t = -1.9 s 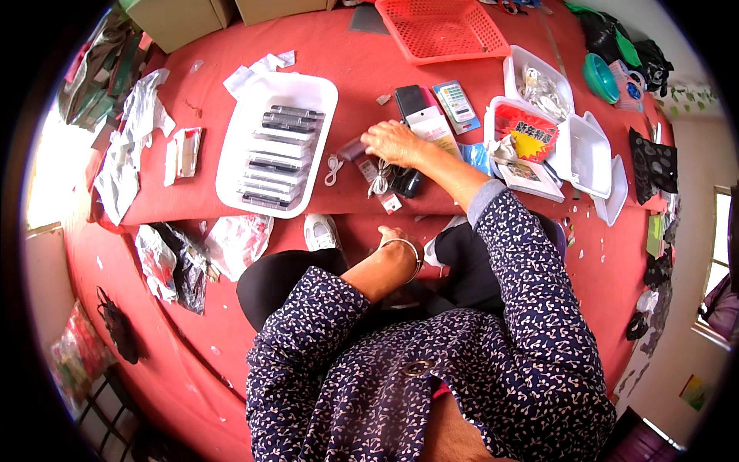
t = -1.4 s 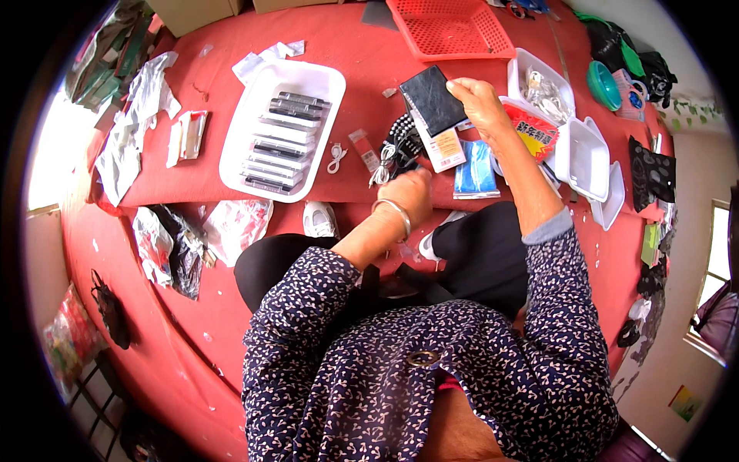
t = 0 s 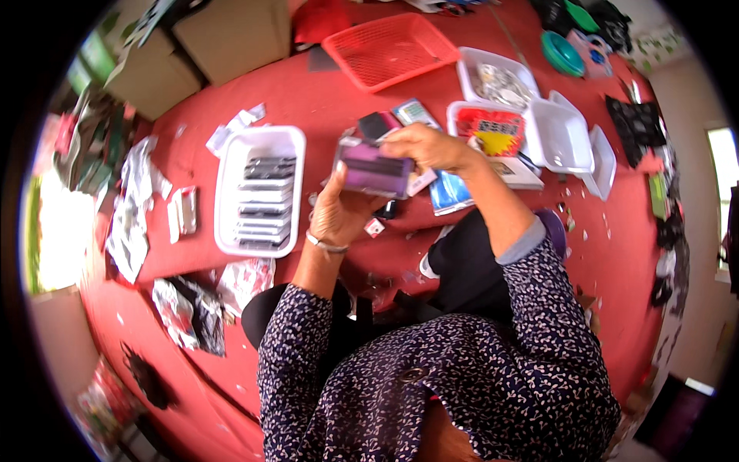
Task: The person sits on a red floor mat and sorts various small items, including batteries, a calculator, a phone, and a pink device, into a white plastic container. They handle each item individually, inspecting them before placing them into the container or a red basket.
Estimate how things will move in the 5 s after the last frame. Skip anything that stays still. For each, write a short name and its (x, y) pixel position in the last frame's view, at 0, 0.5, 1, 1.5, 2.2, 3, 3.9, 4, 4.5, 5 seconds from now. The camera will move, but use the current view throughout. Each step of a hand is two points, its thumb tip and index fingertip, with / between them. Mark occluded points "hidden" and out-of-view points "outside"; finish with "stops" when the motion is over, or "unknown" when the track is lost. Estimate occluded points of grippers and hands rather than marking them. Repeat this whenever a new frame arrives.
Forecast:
purple and black flat case: (374, 169) (347, 155) (351, 170) (362, 191) (354, 189) (346, 188) (321, 149) (332, 149) (321, 160) (363, 188)
white wiping cloth: (476, 146) (466, 152) (463, 114) (381, 106) (331, 172) (356, 169) (389, 179) (389, 182) (371, 182) (342, 139)
left hand: (343, 163)/(369, 154) (318, 155)/(344, 138) (290, 156)/(344, 133) (299, 164)/(367, 146) (372, 172)/(361, 158) (307, 152)/(344, 144) (268, 155)/(308, 128) (282, 152)/(319, 131) (288, 155)/(310, 147) (343, 159)/(368, 154)
right hand: (388, 145)/(385, 157) (489, 146)/(487, 132) (471, 106)/(467, 106) (383, 100)/(393, 95) (347, 171)/(332, 158) (341, 165)/(331, 159) (364, 139)/(358, 149) (359, 150)/(361, 151) (344, 200)/(356, 176) (355, 142)/(356, 133)

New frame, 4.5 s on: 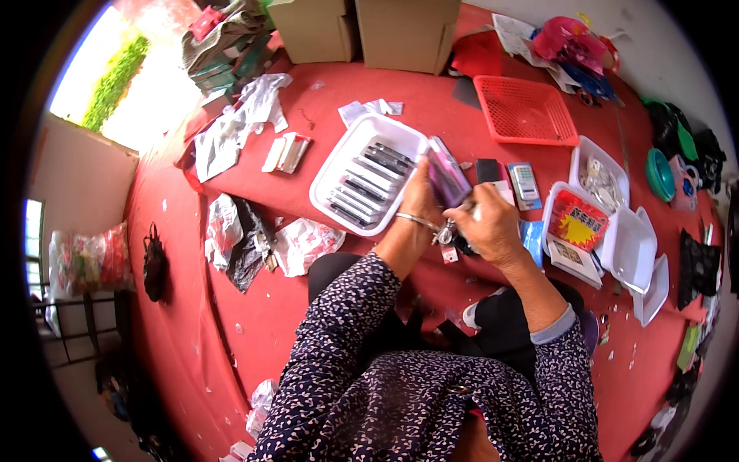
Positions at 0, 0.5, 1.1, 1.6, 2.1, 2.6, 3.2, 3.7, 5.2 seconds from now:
purple and black flat case: (447, 172) (471, 212) (457, 187) (416, 130) (325, 177) (334, 177) stops
white wiping cloth: (472, 213) (476, 165) (492, 238) hidden hidden hidden (380, 152) (555, 204) (511, 236)
pink false eyelash box: (503, 192) (503, 192) (503, 192) (503, 192) (503, 192) (503, 192) (503, 192) (503, 192) (483, 176)
left hand: (421, 154)/(440, 158) (463, 181)/(484, 187) (442, 174)/(454, 175) (502, 252)/(505, 250) (476, 292)/(481, 281) (493, 271)/(512, 255) (485, 284)/(489, 268) (443, 307)/(450, 293) (471, 172)/(475, 174)
right hand: (453, 213)/(472, 199) (487, 171)/(490, 164) (470, 201)/(479, 208) (438, 140)/(436, 125) (344, 161)/(339, 158) (355, 155)/(350, 147) (357, 138)/(348, 130) (549, 163)/(547, 172) (489, 203)/(484, 183)

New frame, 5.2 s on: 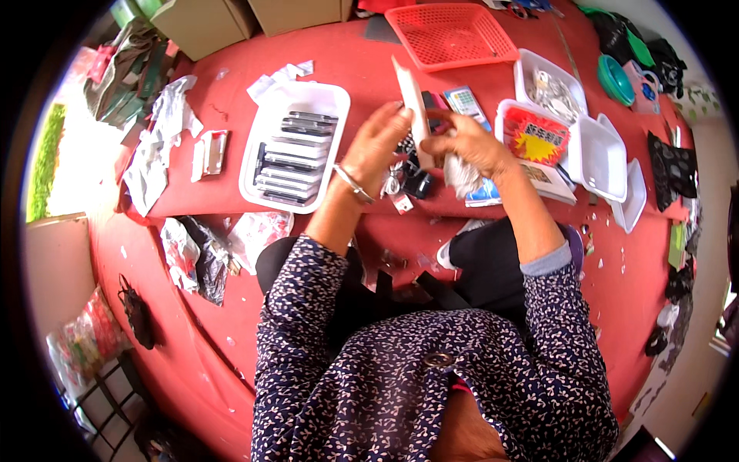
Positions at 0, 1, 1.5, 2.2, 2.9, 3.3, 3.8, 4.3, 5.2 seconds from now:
white wiping cloth: (462, 173) (493, 101) (428, 165) (480, 142) (484, 96) (473, 119) (498, 111) (477, 148) (473, 116)
pink false eyelash box: (413, 113) (425, 138) (375, 109) (434, 126) (424, 131) (401, 128) (414, 134) (429, 154) (409, 160)
left hand: (396, 113)/(404, 113) (426, 155)/(430, 131) (376, 118)/(381, 96) (423, 138)/(423, 111) (427, 138)/(427, 112) (385, 140)/(422, 116) (386, 149)/(432, 120) (424, 175)/(442, 137) (388, 125)/(388, 114)
right hand: (426, 143)/(418, 120) (490, 71)/(494, 61) (416, 144)/(415, 138) (465, 111)/(445, 94) (500, 63)/(491, 59) (484, 87)/(476, 78) (506, 75)/(503, 68) (451, 132)/(442, 101) (461, 82)/(463, 85)

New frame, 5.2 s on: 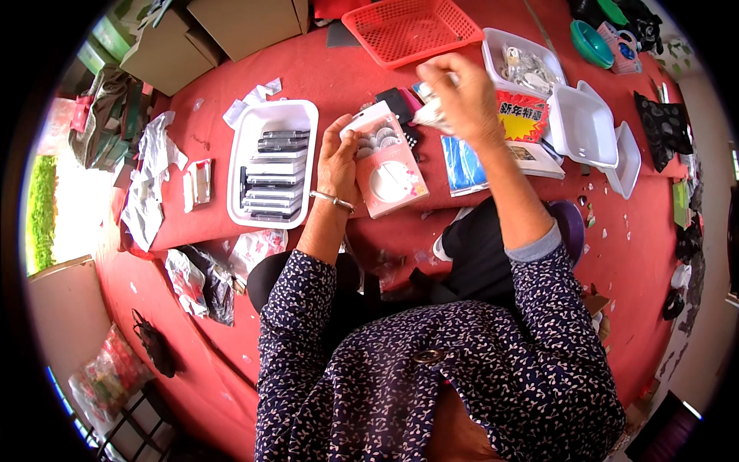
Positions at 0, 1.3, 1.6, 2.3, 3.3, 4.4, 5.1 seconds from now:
white wiping cloth: (433, 107) hidden hidden (452, 105) (428, 112) (350, 87) (445, 125)
pink false eyelash box: (385, 161) (301, 113) (328, 114) (337, 105) (365, 75) (288, 121) (288, 121)
left hand: (354, 131)/(354, 119) (328, 122)/(330, 114) (346, 119)/(360, 107) (322, 114)/(347, 88) (417, 179)/(410, 160) (415, 254)/(412, 236) (399, 264)/(404, 247)
right hand: (413, 76)/(419, 77) (348, 168)/(363, 165) (401, 68)/(407, 72) (453, 72)/(455, 82) (396, 108)/(401, 100) (323, 73)/(326, 67) (410, 141)/(402, 139)

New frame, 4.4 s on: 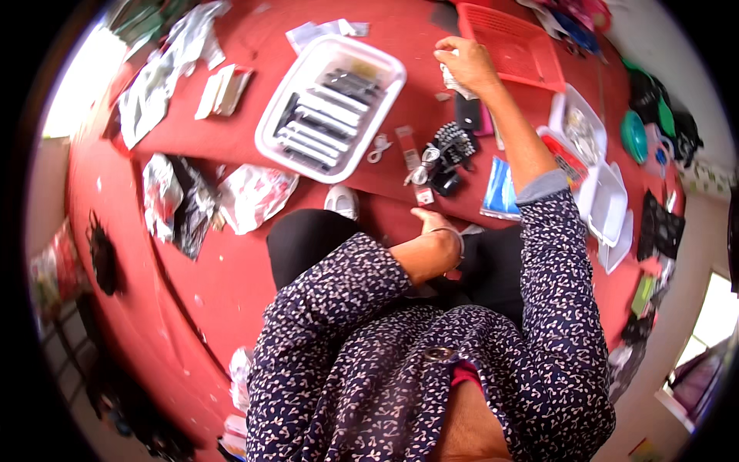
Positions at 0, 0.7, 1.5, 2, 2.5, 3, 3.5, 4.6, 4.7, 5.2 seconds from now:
white wiping cloth: (455, 79) (510, 157) (509, 145) (439, 128) (442, 132) (423, 129) (403, 140) (505, 148) stops
black bundled cable: hidden (453, 159) (501, 112) (402, 173) (401, 172) (376, 168) (370, 190) (486, 157) stops
coiled white cable: (423, 167) (423, 167) (423, 167) (416, 177) (415, 177) (390, 171) hidden (491, 178) stops
small white cable: (379, 148) (379, 148) (379, 148) (379, 148) (379, 148) (377, 156) hidden (497, 177) stops
left hand: (441, 261)/(440, 242) (419, 264)/(425, 249) (429, 258)/(430, 245) (433, 262)/(434, 247) (429, 253)/(428, 241) (428, 252)/(428, 241) (426, 259)/(431, 240) (434, 255)/(432, 247) (433, 257)/(431, 249) (437, 260)/(434, 243)
right hand: (440, 51)/(442, 47) (474, 155)/(467, 149) (504, 126)/(505, 124) (413, 159)/(416, 157) (413, 161)/(416, 156) (391, 163)/(398, 159) (379, 175)/(384, 169) (507, 129)/(508, 127) (509, 129)/(512, 128) (503, 139)/(513, 136)

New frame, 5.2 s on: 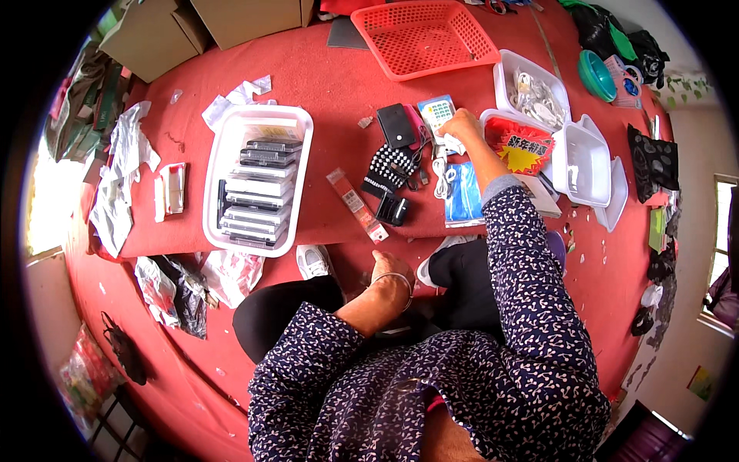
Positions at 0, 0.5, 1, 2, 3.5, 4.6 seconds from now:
white wiping cloth: (453, 143) (475, 128) (455, 203) (424, 131) (426, 202) (487, 116)
calculator in blue packaging: (439, 118) (439, 104) (399, 171) (390, 204) (350, 148) (376, 153)
left hand: (402, 290)/(397, 272) (409, 240)/(411, 223) (381, 176)/(397, 160) (386, 217)/(396, 192) (339, 168)/(343, 142) (345, 169)/(350, 152)
right hand: (442, 132)/(453, 124) (454, 108)/(452, 103) (422, 162)/(423, 171) (421, 128)/(424, 125) (414, 155)/(407, 159) (479, 107)/(481, 100)

